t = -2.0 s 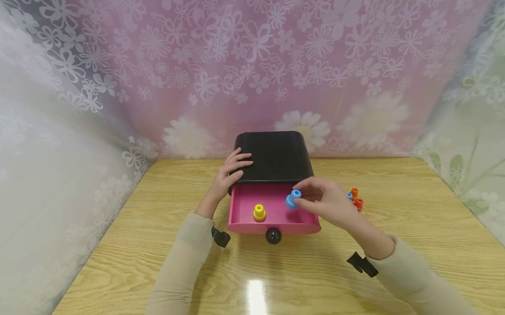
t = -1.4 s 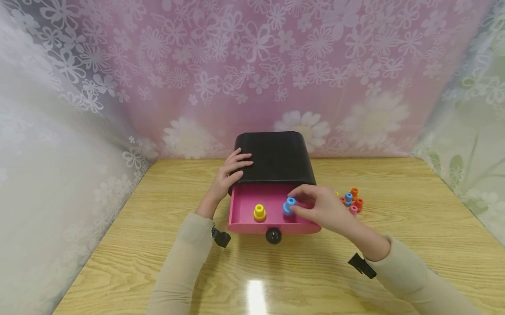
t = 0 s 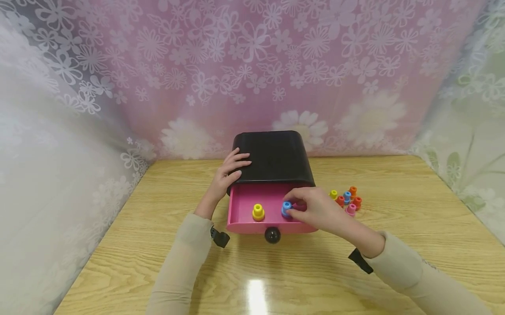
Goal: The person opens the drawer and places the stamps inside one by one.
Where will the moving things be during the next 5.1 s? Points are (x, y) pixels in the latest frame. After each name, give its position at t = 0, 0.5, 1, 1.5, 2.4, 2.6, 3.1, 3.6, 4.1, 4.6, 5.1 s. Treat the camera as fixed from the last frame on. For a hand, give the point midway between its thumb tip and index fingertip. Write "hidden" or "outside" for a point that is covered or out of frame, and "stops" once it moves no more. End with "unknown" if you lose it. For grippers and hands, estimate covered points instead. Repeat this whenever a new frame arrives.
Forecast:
pink drawer with black knob: (272, 213) (272, 213) (272, 213) (272, 213) (272, 213) (272, 213) (272, 213) (273, 212) (272, 210) (272, 207) (272, 202)
right hand: (290, 211) (291, 211) (294, 208) (296, 225) (285, 253) (283, 252) (279, 245) (278, 238) (277, 234) (276, 226) (274, 214)

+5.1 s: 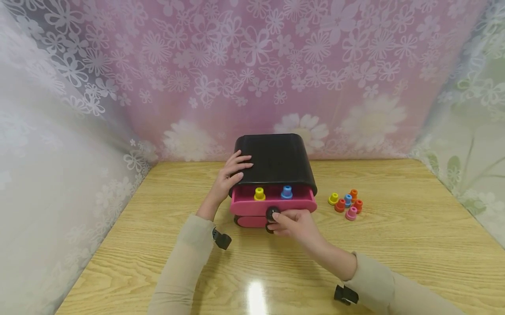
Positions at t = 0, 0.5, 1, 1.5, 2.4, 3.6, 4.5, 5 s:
pink drawer with black knob: (273, 203) (272, 200) (272, 195) stops
pink drawer with black knob: hidden (270, 210) (270, 210) (270, 210) (270, 210) (272, 207) (272, 214) (272, 221)
right hand: (276, 216) (275, 209) (275, 203) (274, 201) (281, 217) (275, 215) (276, 229) (277, 243)

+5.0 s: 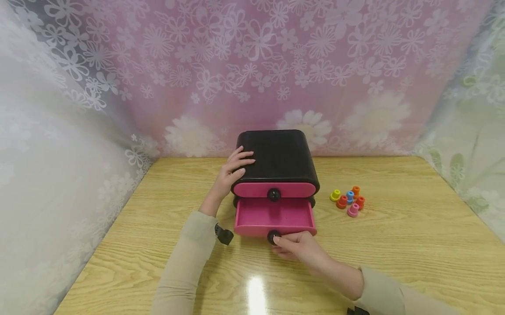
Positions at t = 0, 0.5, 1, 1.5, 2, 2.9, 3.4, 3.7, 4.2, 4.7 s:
right hand: (279, 240) (279, 246) (279, 246) (280, 248) (280, 253) (299, 245) (322, 219) (338, 207) (354, 195) (366, 190)

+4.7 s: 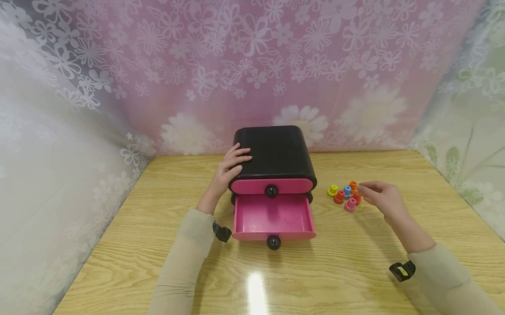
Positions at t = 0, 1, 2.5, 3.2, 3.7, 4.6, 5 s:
red stamp: (357, 199) (357, 199) (358, 193) (347, 190) (314, 205) (262, 218) (253, 220)
right hand: (363, 185) (363, 191) (363, 189) (352, 187) (320, 203) (268, 217) (257, 218)

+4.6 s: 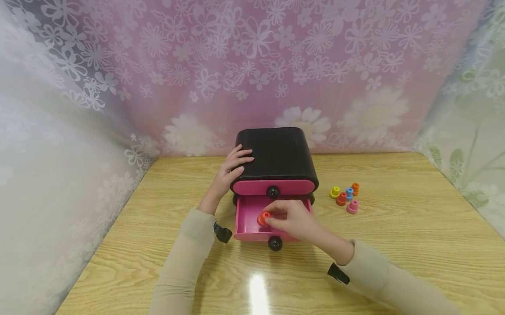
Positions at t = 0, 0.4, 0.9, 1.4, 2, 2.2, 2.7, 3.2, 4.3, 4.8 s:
red stamp: (264, 219) (254, 220) stops
right hand: (270, 218) (259, 218) (256, 219) (256, 222) (256, 220) (261, 218) (283, 212) (319, 201) (365, 188) (363, 194)

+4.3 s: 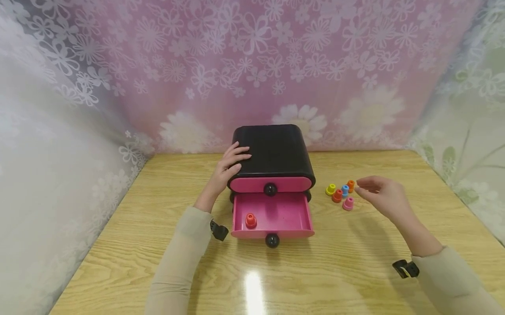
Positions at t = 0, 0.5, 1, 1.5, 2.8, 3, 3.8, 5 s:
pink stamp: (348, 204) (348, 204) (349, 203) (348, 203) (350, 195) (348, 195) (323, 201) (274, 216)
right hand: (361, 185) (359, 191) (354, 200) (353, 200) (356, 193) (355, 193) (327, 199) (278, 214)

